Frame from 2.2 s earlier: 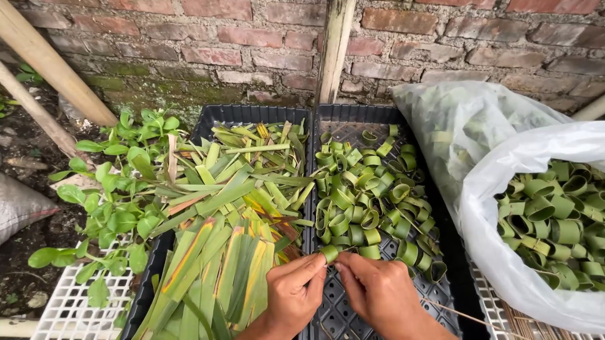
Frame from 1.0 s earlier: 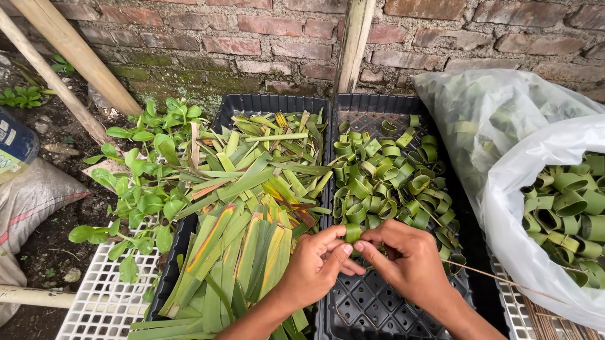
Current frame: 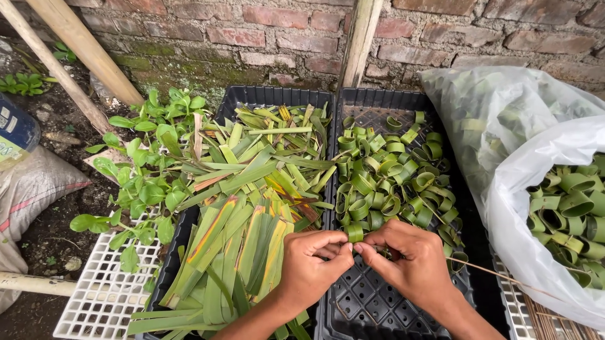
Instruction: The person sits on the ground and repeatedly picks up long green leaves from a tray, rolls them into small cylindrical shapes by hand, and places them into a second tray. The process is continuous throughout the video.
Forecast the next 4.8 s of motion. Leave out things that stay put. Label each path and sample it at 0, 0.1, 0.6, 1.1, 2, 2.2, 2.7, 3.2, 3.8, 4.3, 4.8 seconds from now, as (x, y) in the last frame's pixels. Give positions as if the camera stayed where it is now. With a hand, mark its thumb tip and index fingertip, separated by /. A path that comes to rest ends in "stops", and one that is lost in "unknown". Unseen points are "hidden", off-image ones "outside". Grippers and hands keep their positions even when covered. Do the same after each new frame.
green rolled leaf ring: (354, 232) (355, 233) (356, 236) (356, 244) (358, 237) (358, 241) (359, 249) (347, 243) (388, 275) (421, 144) hidden
long thin wooden stick: (459, 262) (461, 262) (462, 263) (461, 263) (469, 272) (479, 286) (491, 304) (485, 299) (497, 313) (503, 332) (463, 320)
left hand: (350, 247)/(352, 244) (351, 247)/(354, 241) (354, 249)/(354, 256) (352, 254)/(354, 259) (351, 256)/(362, 244) (361, 258)/(367, 252) (364, 270)/(372, 257) (355, 251)/(344, 269) (384, 294)/(386, 293) (386, 164)/(421, 155) (276, 210)/(276, 210)
right hand: (358, 248)/(365, 245) (358, 248)/(367, 246) (357, 252)/(361, 248) (356, 258)/(358, 256) (361, 252)/(365, 250) (363, 259)/(365, 256) (365, 270)/(367, 262) (408, 279)/(402, 265) (439, 304)/(429, 296) (449, 311)/(439, 306) (433, 309)/(410, 288)

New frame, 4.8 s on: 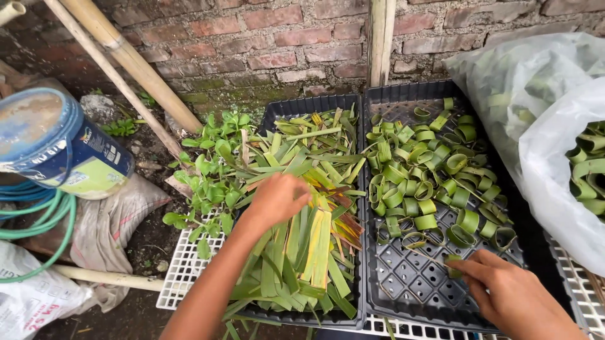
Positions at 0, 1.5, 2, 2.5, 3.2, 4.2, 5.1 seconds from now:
long thin wooden stick: (506, 293) (452, 237) (453, 238) (452, 237) (454, 240) (462, 244) (457, 242)
green leaf strip with orange tip: hidden (267, 217) (281, 216) (321, 238) (321, 238) hidden hidden
left hand: (311, 196)/(312, 197) (266, 200)/(271, 199) (278, 202)/(280, 193) (283, 213)/(276, 213) (276, 203)/(264, 177) (265, 242)/(268, 236) (285, 241)/(274, 211)
right hand: (472, 283)/(448, 264) (392, 223)/(390, 216) (394, 223)/(391, 216) (393, 224)/(390, 216) (394, 225)/(389, 217) (394, 225)/(395, 223) (393, 228)/(394, 224)

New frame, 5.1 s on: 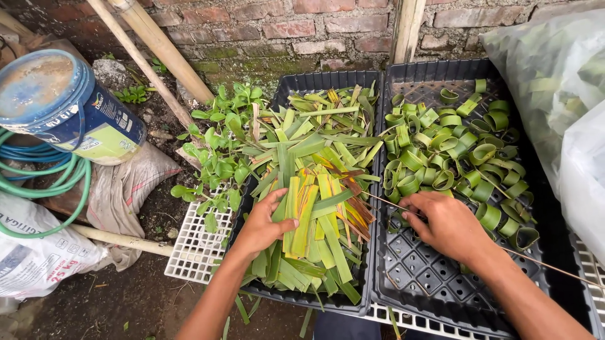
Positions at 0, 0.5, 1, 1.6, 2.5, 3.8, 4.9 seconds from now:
long thin wooden stick: (475, 237) (475, 238) (478, 238) (487, 241) (508, 254) (535, 263) (535, 263)
green leaf strip with yellow patch: hidden hidden (318, 214) (313, 181) (394, 192) (412, 212) (431, 207)
left hand: (292, 223)/(283, 191) (306, 222)/(299, 215) (313, 202)/(308, 200) (314, 178)/(317, 173) (394, 183)/(387, 163) (403, 204)/(413, 193) (412, 216)/(420, 198)
right hand: (406, 217)/(407, 213) (406, 218)/(407, 213) (406, 216)/(408, 212) (410, 212)/(408, 201) (411, 213)/(392, 210) (412, 221)/(421, 201) (426, 209)/(435, 195)

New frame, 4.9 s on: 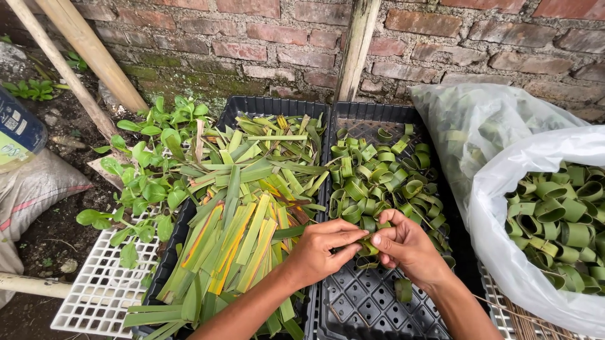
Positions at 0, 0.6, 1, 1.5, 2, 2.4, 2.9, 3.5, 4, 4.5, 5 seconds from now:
long thin wooden stick: (465, 293) (465, 293) (465, 293) (465, 293) (465, 293) (465, 293) (465, 293) (465, 293) (465, 293) (440, 263) (441, 272)
green leaf strip with yellow patch: (376, 238) (364, 236) (355, 240) (359, 224) (354, 220) (355, 219) (356, 220) (353, 221) (322, 195) (322, 200) (343, 217)
left hand: (360, 246)/(368, 230) (349, 234)/(357, 230) (349, 231)/(357, 230) (358, 235)/(360, 230) (358, 236)/(356, 226) (356, 235)/(356, 228) (354, 232)/(357, 224) (354, 231)/(356, 234) (327, 202)/(330, 201) (325, 209)/(325, 198) (346, 229)/(345, 218)
right hand: (371, 240)/(378, 226) (375, 228)/(377, 228) (358, 249)/(374, 232) (364, 243)/(374, 234) (364, 235)/(364, 228) (365, 234)/(364, 228) (364, 236)/(365, 229) (360, 239)/(360, 229) (351, 237)/(349, 228) (371, 224)/(368, 215) (362, 235)/(358, 227)

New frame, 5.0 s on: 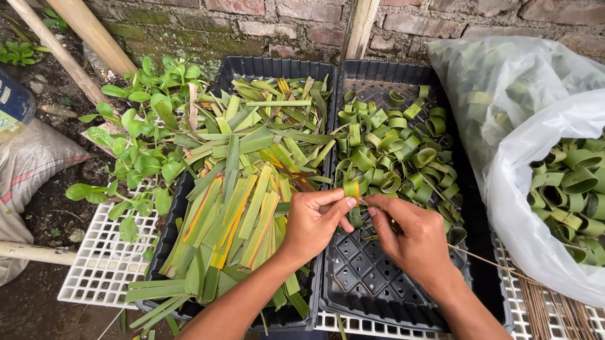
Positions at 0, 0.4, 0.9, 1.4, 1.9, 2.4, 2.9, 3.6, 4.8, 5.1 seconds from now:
green leaf strip with yellow patch: (352, 190) (354, 190) (354, 191) (364, 200) (359, 189) (360, 197) (366, 202) (367, 211) (364, 206) (361, 204)
left hand: (354, 203)/(354, 191) (356, 204)/(355, 195) (358, 207)/(359, 197) (356, 209)/(363, 200) (354, 200)/(360, 185) (353, 207)/(359, 190) (361, 215)/(367, 198) (358, 222)/(364, 219) (364, 223)/(368, 207) (365, 218)/(364, 211)
right hand: (372, 209)/(368, 201) (372, 209)/(369, 204) (370, 209)/(369, 205) (367, 213)/(369, 211) (367, 202)/(364, 196) (374, 205)/(371, 208) (370, 212)/(370, 214) (367, 218)/(369, 225) (373, 213)/(371, 213) (370, 215)/(368, 216)

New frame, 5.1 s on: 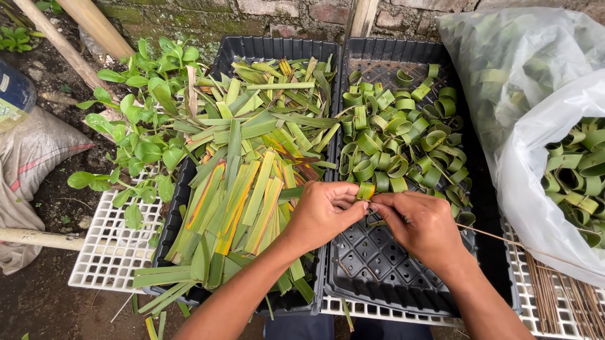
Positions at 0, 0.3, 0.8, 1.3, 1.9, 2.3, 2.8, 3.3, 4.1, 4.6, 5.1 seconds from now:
long thin wooden stick: (471, 229) (468, 230) (440, 247) (461, 261) (465, 271) (447, 282) (476, 267) (451, 211) (466, 247) (480, 264) (480, 264)
green leaf strip with yellow patch: (366, 191) (365, 190) (358, 174) (388, 205) (389, 181) (405, 168) (426, 151) stops
yellow-green leaf strip with brown edge: (264, 214) (264, 214) (264, 214) (264, 214) (264, 214) (264, 214) (264, 214) (268, 199) (340, 175) (340, 177) (351, 191)
left hand: (369, 205)/(369, 199) (370, 202)/(369, 198) (348, 183)/(350, 195) (368, 230)/(374, 227) (372, 193)/(377, 209) (377, 186)/(396, 195) (342, 166)/(355, 149) (265, 204)/(268, 184) (337, 168)/(337, 161) (335, 168)/(335, 155) (348, 185)/(352, 171)
right hand: (375, 202)/(372, 203) (372, 204)/(371, 201) (378, 208)/(374, 194) (416, 237)/(410, 230) (420, 238)/(420, 235) (397, 253)/(398, 249) (407, 241)/(391, 220) (360, 200)/(354, 178) (349, 201)/(340, 203) (362, 193)/(353, 181) (362, 190)/(377, 174)

